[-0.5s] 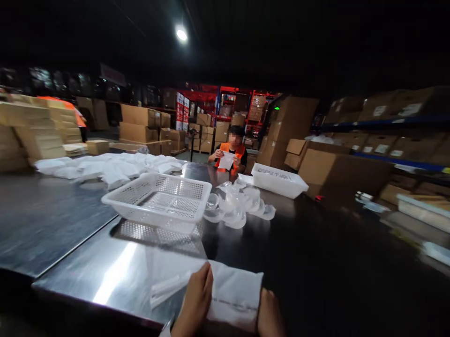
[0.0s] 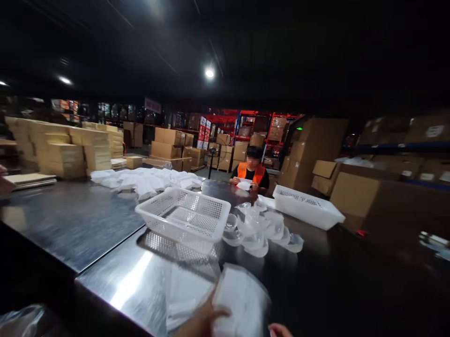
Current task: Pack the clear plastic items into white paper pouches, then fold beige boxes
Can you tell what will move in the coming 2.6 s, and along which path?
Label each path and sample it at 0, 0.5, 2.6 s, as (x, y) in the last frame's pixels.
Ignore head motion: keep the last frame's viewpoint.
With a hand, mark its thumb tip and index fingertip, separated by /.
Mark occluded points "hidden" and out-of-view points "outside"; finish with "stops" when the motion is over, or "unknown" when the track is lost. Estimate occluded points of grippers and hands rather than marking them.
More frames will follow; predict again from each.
white paper pouch: hidden (200, 287) (199, 220)
stack of flat white paper pouches: (186, 292) (191, 295) (209, 240)

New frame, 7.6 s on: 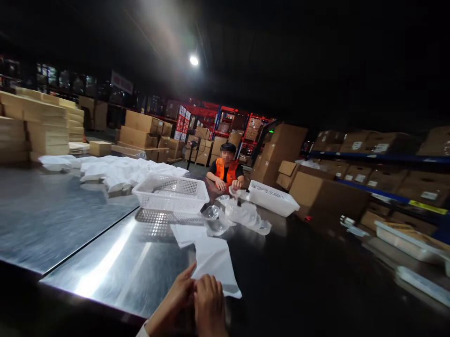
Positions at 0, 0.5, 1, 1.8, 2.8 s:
white paper pouch: (215, 265) (212, 271) (208, 270) (212, 285) (215, 283)
left hand: (199, 281)/(201, 263) (192, 278)/(187, 263) (173, 274)/(201, 260) (192, 301)/(201, 307) (196, 269)/(193, 287)
right hand: (203, 288)/(192, 291) outside outside/(301, 336) (230, 315)/(225, 312) (242, 281)/(239, 304)

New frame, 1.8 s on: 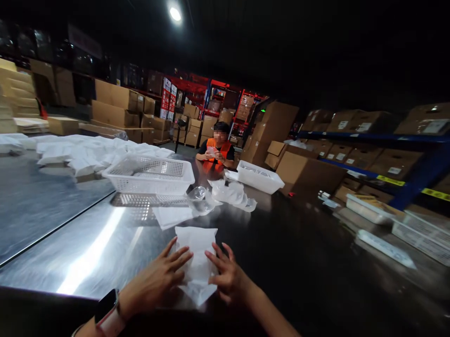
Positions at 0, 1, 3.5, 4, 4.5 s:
white paper pouch: (196, 262) (198, 261) hidden (131, 162) hidden
stack of flat white paper pouches: (174, 215) (174, 215) (174, 215) (174, 215) (184, 217)
left hand: (176, 278)/(185, 282) (177, 251)/(175, 267) unknown
right hand: (214, 285)/(209, 284) (225, 257)/(222, 277) (211, 208)/(210, 215) (214, 205)/(210, 211) (215, 214)/(211, 206)

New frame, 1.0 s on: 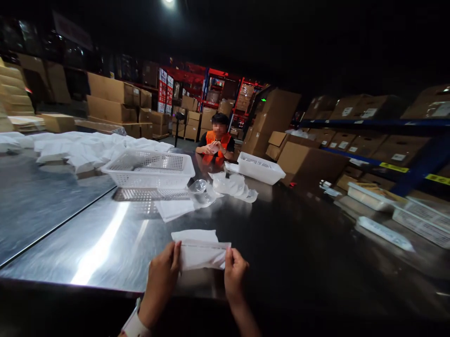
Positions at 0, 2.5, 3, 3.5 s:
white paper pouch: (201, 251) hidden (129, 157) hidden
stack of flat white paper pouches: (175, 208) (175, 208) (175, 208) (186, 209)
right hand: (227, 247)/(225, 265) (212, 200)/(211, 207) (216, 197)/(212, 203) (217, 206)/(213, 198)

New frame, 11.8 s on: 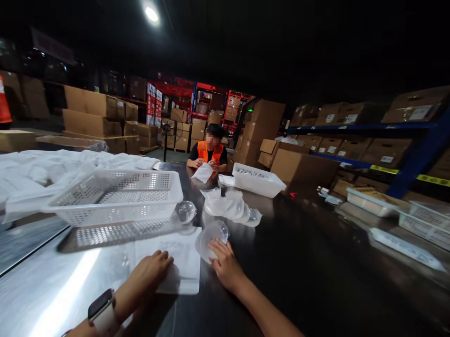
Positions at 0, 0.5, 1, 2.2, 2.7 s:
clear plastic cup-shaped item: (212, 240) (211, 240) (212, 239) (219, 235) (194, 274)
left hand: (161, 269)/(168, 269) (162, 270)/(170, 271) (163, 269)/(170, 271) (173, 270)/(179, 279) (171, 273)/(188, 263)
right hand: (212, 257)/(203, 245) (213, 262)/(204, 246) (213, 262)/(204, 246) (216, 244)/(216, 243) (195, 278)/(200, 279)

